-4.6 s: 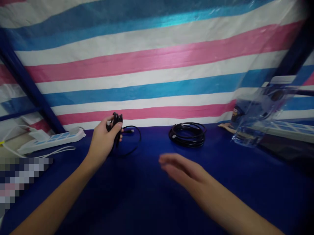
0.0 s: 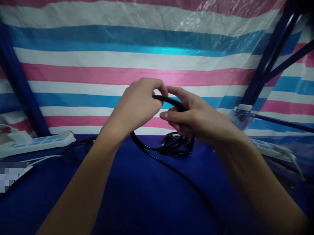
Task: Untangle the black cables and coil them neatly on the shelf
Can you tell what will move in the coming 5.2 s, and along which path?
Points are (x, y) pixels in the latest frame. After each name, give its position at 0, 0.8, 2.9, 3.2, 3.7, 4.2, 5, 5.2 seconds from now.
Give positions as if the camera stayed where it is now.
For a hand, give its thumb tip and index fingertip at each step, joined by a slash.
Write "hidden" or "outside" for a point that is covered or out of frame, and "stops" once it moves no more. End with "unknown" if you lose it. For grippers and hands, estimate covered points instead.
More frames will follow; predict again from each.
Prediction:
black cable: (162, 124) (207, 67) (100, 60) (97, 59) (162, 102) (159, 114) (153, 154) (153, 152)
left hand: (161, 102)/(169, 98) (154, 111)/(153, 103) (104, 63)/(88, 36) (110, 73)/(107, 48) (168, 101)/(168, 96) (154, 100)/(144, 103) (151, 152)/(149, 145) (150, 150)/(147, 151)
right hand: (159, 113)/(154, 91) (218, 63)/(222, 52) (156, 133)/(148, 111) (165, 110)/(157, 95) (167, 82)/(166, 82) (155, 96)/(159, 82) (158, 147)/(157, 158) (159, 147)/(158, 157)

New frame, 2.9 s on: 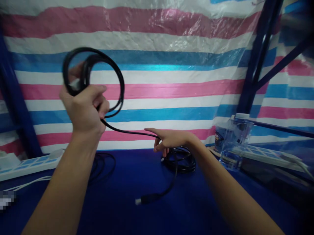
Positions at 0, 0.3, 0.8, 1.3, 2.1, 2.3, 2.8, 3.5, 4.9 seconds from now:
black cable: (94, 82) (91, 81) (160, 117) (156, 131) (153, 174) (154, 172) (159, 180) (156, 186) (155, 190)
left hand: (98, 85)/(81, 63) (104, 93)/(100, 71) (165, 116)/(165, 111) (151, 116)/(141, 120) (151, 172)/(149, 164) (150, 169)/(147, 170) (153, 180)/(157, 179) (153, 177)/(150, 178) (156, 178)/(152, 183)
right hand: (155, 150)/(146, 126) (163, 125)/(154, 110) (163, 97)/(162, 97) (151, 112)/(154, 97) (158, 166)/(159, 179) (160, 165)/(159, 178) (163, 176)/(167, 186) (161, 171)/(163, 178) (169, 169)/(174, 180)

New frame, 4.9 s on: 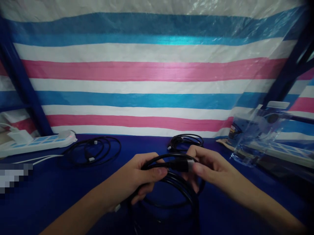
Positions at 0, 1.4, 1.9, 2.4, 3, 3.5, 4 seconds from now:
black cable: (168, 180) (170, 174) (167, 171) (167, 172) (164, 175) (171, 187) (180, 187)
left hand: (169, 167)/(163, 171) (171, 171)/(165, 180) (160, 163)/(161, 150) (173, 171)/(169, 159) (159, 153)/(151, 185) (173, 182)/(174, 205) (188, 209)/(197, 212)
right hand: (187, 159)/(189, 170) (171, 166)/(171, 181) (169, 166)/(170, 170) (178, 163)/(173, 160) (176, 167)/(167, 164) (180, 168)/(170, 167) (178, 157)/(171, 155)

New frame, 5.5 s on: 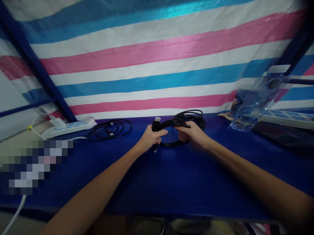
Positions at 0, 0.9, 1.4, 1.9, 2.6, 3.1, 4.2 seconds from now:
black cable: (171, 131) (192, 112) (193, 116) (194, 116) (193, 110) stops
black cable: (110, 129) (110, 129) (110, 129) (110, 129) (110, 129) (115, 131) (156, 121)
left hand: (171, 132)/(160, 137) (184, 115)/(183, 114) (186, 119)/(180, 115) (189, 115)/(182, 111) (159, 110)/(157, 108) (132, 133)/(129, 126) (145, 105)/(142, 113)
right hand: (175, 127)/(187, 135) (200, 116)/(201, 118) (200, 117)/(202, 120) (199, 112)/(202, 119) (212, 97)/(209, 99) (167, 141)/(168, 143) (175, 120)/(175, 114)

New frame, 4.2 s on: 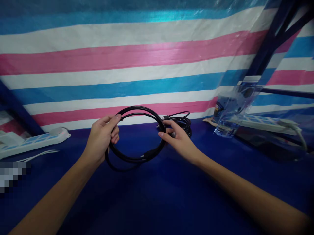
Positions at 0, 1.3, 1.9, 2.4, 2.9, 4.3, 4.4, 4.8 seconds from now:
black cable: (137, 134) (174, 122) (179, 124) (180, 124) (174, 134) stops
black cable: (125, 157) (125, 157) (125, 157) (125, 157) (125, 157) (146, 138) (142, 136) (134, 138)
left hand: (122, 116)/(118, 126) (171, 122)/(169, 118) (173, 118)/(174, 111) (177, 120)/(173, 114) (168, 120)/(165, 120) (148, 137)/(147, 145) (143, 136)/(141, 150) (113, 120)/(120, 127)
right hand: (159, 133)/(159, 124) (182, 118)/(183, 120) (186, 121)/(179, 116) (189, 116)/(185, 114) (188, 117)/(190, 118) (144, 111)/(134, 119) (140, 117)/(137, 127) (140, 127)/(140, 133)

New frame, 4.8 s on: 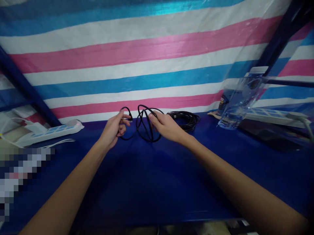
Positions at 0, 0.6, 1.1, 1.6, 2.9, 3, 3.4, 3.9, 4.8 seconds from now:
black cable: (144, 123) (139, 124) (143, 125) (130, 130) (143, 140) (140, 143) (145, 139) (150, 142) (176, 106)
left hand: (124, 110)/(130, 117) (123, 110)/(127, 123) (127, 114)/(129, 121) (127, 116)/(122, 118) (137, 121)/(138, 144) (141, 123)/(143, 146) (139, 135)/(136, 140) (142, 131)/(143, 123) (166, 109)/(172, 107)
right hand: (149, 115)/(148, 122) (162, 118)/(167, 107) (161, 114)/(160, 118) (130, 157)/(138, 146) (151, 130)/(138, 122) (150, 133)/(135, 127) (145, 132)/(142, 128) (142, 129)/(138, 132) (170, 115)/(170, 112)

